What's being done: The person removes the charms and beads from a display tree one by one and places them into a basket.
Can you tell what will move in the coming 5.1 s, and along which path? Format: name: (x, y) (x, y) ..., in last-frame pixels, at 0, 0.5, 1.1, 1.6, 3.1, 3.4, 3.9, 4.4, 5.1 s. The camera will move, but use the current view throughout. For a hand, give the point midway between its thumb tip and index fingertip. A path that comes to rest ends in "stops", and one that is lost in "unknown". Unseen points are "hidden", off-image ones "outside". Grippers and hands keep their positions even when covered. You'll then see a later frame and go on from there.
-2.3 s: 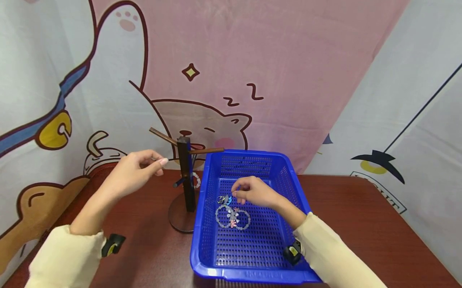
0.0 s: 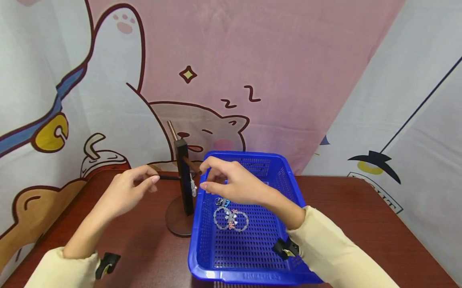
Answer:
pale bead bracelet with white charm: (193, 186) (193, 186) (193, 186) (193, 188) (192, 187) (192, 184) (200, 175) (218, 170) (230, 189)
right hand: (205, 182) (197, 187) (202, 194) (202, 196) (197, 196) (197, 192) (205, 180) (222, 175) (236, 192)

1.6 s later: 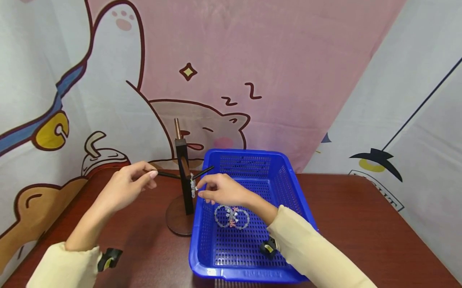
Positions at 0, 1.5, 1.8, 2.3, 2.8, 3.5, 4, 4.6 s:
pale bead bracelet with white charm: (193, 186) (193, 186) (193, 182) (201, 173) (218, 168) (231, 187) (227, 213) (227, 213)
right hand: (202, 194) (198, 194) (197, 190) (205, 178) (223, 173) (236, 190) (237, 192) (249, 172)

